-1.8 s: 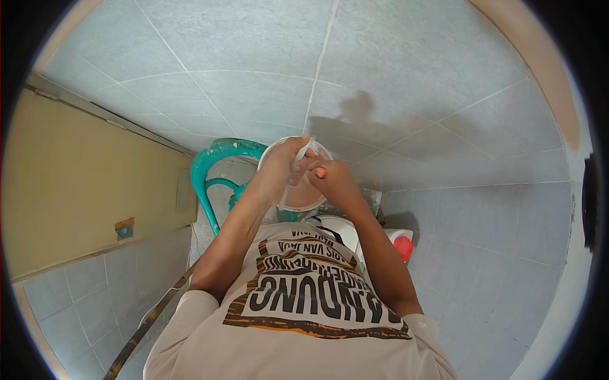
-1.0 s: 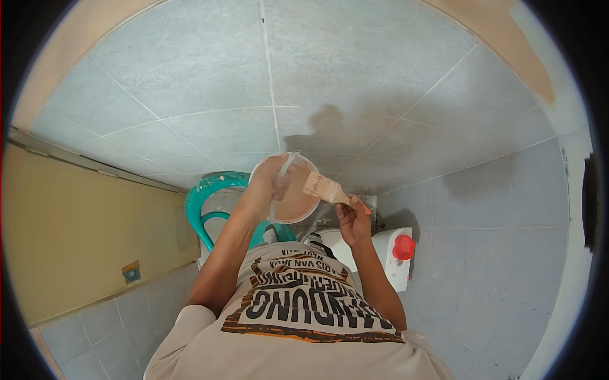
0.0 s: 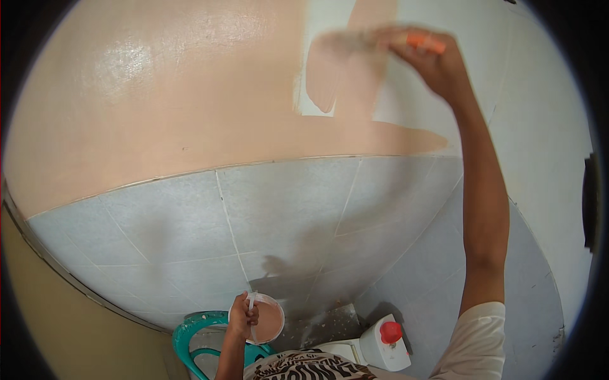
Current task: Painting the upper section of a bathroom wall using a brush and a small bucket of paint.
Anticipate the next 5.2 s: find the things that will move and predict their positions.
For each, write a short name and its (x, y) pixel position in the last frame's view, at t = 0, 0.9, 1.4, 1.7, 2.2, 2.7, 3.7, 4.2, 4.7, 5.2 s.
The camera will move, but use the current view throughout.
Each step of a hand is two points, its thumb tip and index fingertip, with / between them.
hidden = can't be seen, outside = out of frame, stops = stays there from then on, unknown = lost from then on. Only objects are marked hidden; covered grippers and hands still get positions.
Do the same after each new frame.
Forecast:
small bucket of peach paint: (260, 318) (268, 317) (265, 312) (264, 308) (261, 310) (261, 317) (261, 323) (261, 327) (257, 331) (253, 328)
paintbrush with orange-tipped handle: (376, 40) outside (377, 13) (373, 14) (367, 16) outside (328, 57) (322, 98) (316, 139) (310, 175)
left hand: (244, 292)/(255, 304) (250, 289)/(260, 302) (250, 290)/(259, 304) (247, 292)/(257, 304) (245, 292)/(254, 305) (245, 293)/(254, 305) (245, 297)/(255, 310) (244, 302)/(254, 314) (244, 304)/(253, 316) (234, 306)/(246, 317)

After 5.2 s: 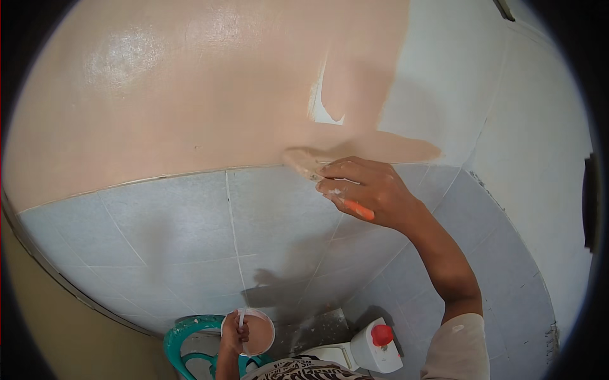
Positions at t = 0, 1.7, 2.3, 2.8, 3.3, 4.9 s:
small bucket of peach paint: (252, 332) (262, 334) (268, 335) (268, 334) (268, 337) (283, 333)
paintbrush with orange-tipped handle: (325, 180) (408, 62) (381, 78) (335, 162) (323, 164) (401, 141)
left hand: (233, 310)/(245, 321) (245, 310)/(255, 321) (253, 310)/(262, 322) (249, 311)/(259, 322) (249, 312)/(259, 324) (263, 307)/(272, 318)
right hand: (336, 191)/(329, 186) (399, 75)/(398, 68) (380, 92)/(380, 83) (339, 172)/(337, 164) (333, 169)/(333, 167) (405, 147)/(402, 143)

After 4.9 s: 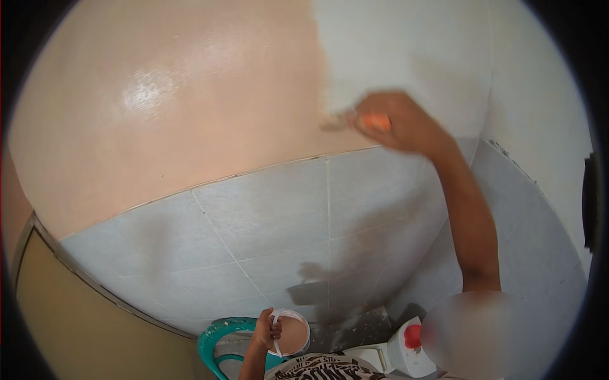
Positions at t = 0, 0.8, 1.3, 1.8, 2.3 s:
small bucket of peach paint: (288, 333) (293, 325) (295, 318) (297, 322) (301, 328)
paintbrush with orange-tipped handle: (352, 121) (476, 225) (534, 242) (523, 211) (538, 180)
left hand: (269, 307)/(278, 319) (259, 301)/(271, 315) (264, 296)/(275, 311) (271, 305)/(280, 316) (276, 307)/(283, 318)
right hand: (357, 126)/(357, 123) (469, 212)/(470, 207) (530, 238)/(530, 233) (522, 229)/(520, 220) (541, 205)/(534, 191)

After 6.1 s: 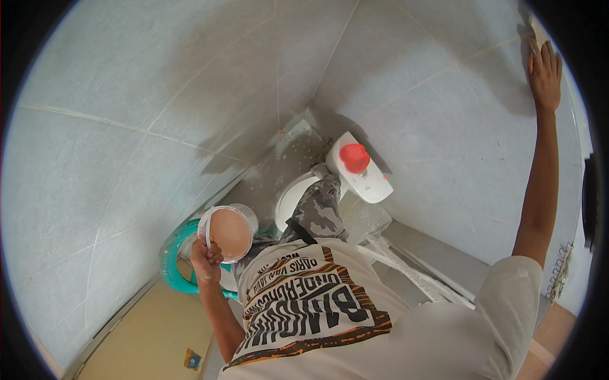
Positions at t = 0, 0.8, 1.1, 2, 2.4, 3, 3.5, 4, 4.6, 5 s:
small bucket of peach paint: (229, 233) (230, 222) (232, 209) (230, 272) (253, 293) (225, 268) (199, 241) (190, 246) (212, 254) (212, 250)
paintbrush with orange-tipped handle: (536, 40) hidden outside outside outside hidden (144, 194) (195, 213) (217, 207) (221, 189)
left hand: (199, 237)/(212, 240) (191, 239)/(208, 238) (188, 241)/(207, 237) (213, 304)/(225, 292) (227, 316)/(239, 312) (195, 266)/(203, 259) (174, 251)/(185, 246) (166, 251)/(180, 238) (174, 243)/(193, 231) (176, 241)/(197, 232)
right hand: (537, 56)/(535, 37) outside unknown

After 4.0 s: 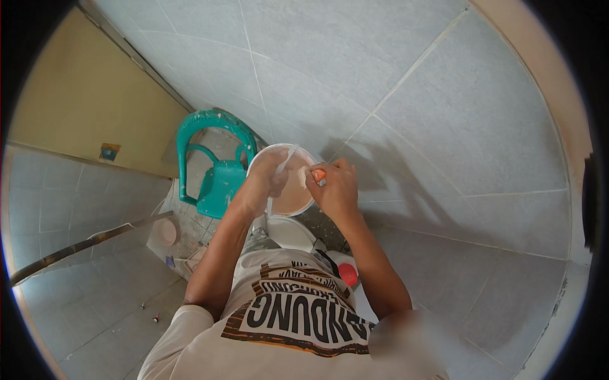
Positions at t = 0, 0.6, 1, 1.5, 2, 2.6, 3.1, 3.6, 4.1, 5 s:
small bucket of peach paint: (286, 180) (280, 201) (284, 202) (305, 202) (302, 209) (285, 185) hidden hidden hidden hidden
paintbrush with orange-tipped handle: (311, 176) (307, 187) (327, 192) (362, 184) (370, 184) (511, 177) hidden hidden hidden hidden
left hand: (278, 154)/(291, 167) (288, 162)/(299, 180) (290, 166)/(300, 185) (284, 154)/(299, 175) (280, 160)/(295, 182) (263, 144)/(279, 159) (274, 139)/(279, 157) (265, 132)/(271, 150) (272, 130)/(281, 138) (273, 146)/(278, 162)
right hand: (313, 175)/(315, 170) (304, 194)/(308, 188) (343, 192)/(342, 191) (386, 195)/(378, 192) (397, 196)/(389, 192) (525, 224)/(525, 213) unknown

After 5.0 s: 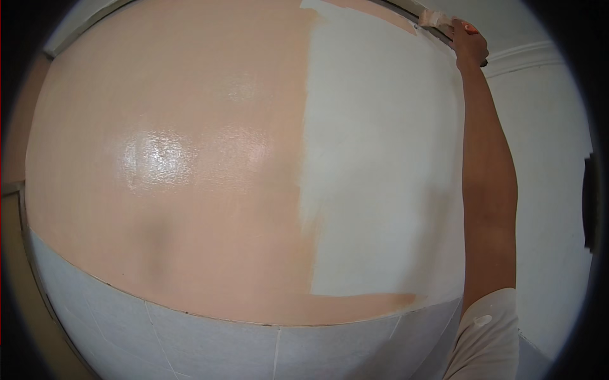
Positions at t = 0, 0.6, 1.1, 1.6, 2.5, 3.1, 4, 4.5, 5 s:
paintbrush with orange-tipped handle: (445, 22) (430, 24) (447, 13) outside outside (419, 1) (419, 2) outside outside
right hand: (454, 13)/(456, 18) (428, 35)/(429, 25) (454, 12)/(454, 14) outside outside outside outside outside outside

